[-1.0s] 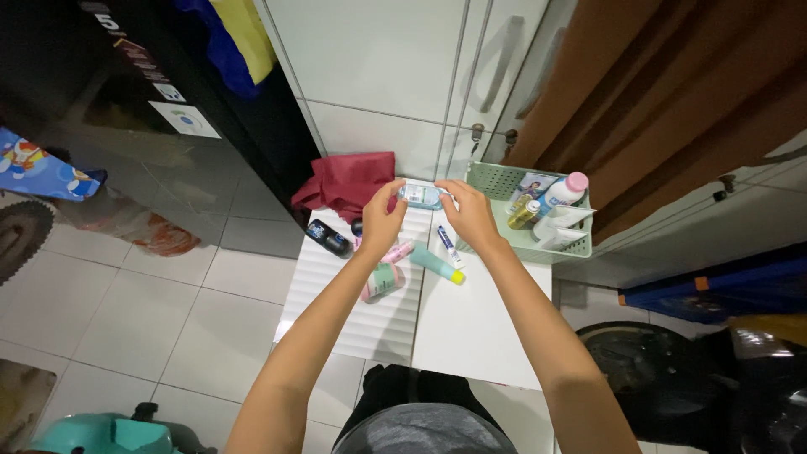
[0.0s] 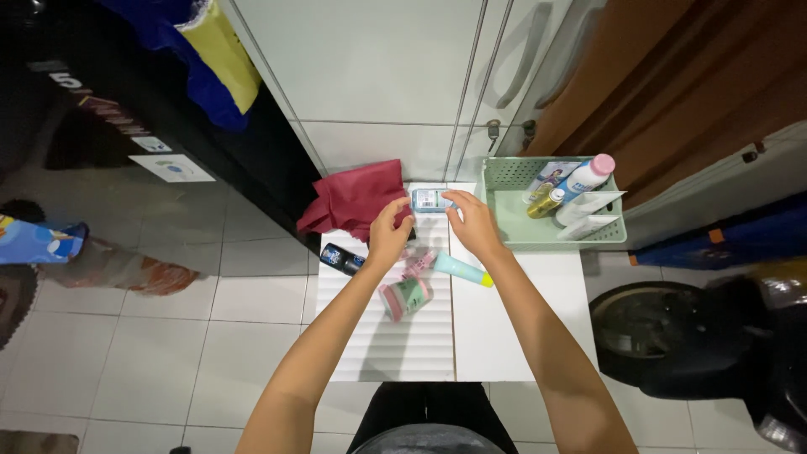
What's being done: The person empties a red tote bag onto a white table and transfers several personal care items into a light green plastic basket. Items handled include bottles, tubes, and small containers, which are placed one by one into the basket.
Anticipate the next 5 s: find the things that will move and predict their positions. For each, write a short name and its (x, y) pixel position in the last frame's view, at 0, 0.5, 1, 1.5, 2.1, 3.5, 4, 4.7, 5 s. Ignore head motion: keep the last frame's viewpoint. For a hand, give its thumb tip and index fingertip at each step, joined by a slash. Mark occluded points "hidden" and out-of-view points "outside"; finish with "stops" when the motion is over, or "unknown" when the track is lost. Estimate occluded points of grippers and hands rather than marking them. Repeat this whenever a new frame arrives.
left hand: (411, 219)/(410, 200) (412, 219)/(411, 203) (416, 214)/(413, 199) (415, 204)/(411, 189) (423, 202)/(417, 189) (424, 212)/(416, 201) (425, 218)/(422, 206) (425, 228)/(425, 205) (431, 231)/(428, 207)
right hand: (450, 209)/(442, 196) (450, 211)/(444, 192) (448, 215)/(449, 193) (439, 212)/(445, 190) (441, 207)/(444, 180) (439, 215)/(445, 193) (432, 217)/(439, 201) stops

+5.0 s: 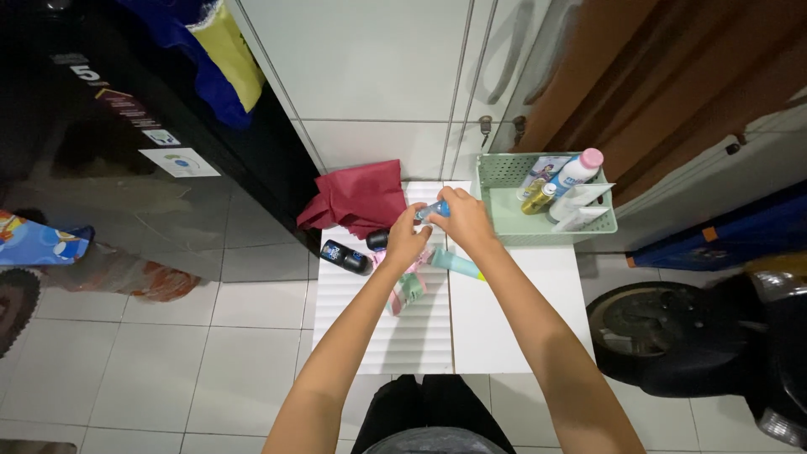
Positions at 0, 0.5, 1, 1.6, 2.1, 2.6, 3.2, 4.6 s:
small clear bottle with blue cap: (432, 212) (447, 223) (483, 235) (529, 232) (552, 220) (579, 208) (589, 197) (569, 200)
left hand: (429, 229)/(426, 205) (448, 235)/(443, 212) (485, 245)/(480, 226) (521, 248)/(518, 223) (534, 233)/(539, 212) (554, 223)/(560, 197) (567, 210)/(576, 187) (558, 209)/(559, 197)
right hand: (430, 218)/(440, 202) (442, 231)/(452, 211) (482, 244)/(487, 222) (538, 248)/(535, 221) (561, 235)/(559, 205) (588, 220)/(586, 192) (594, 205)/(589, 182) (568, 208)/(568, 189)

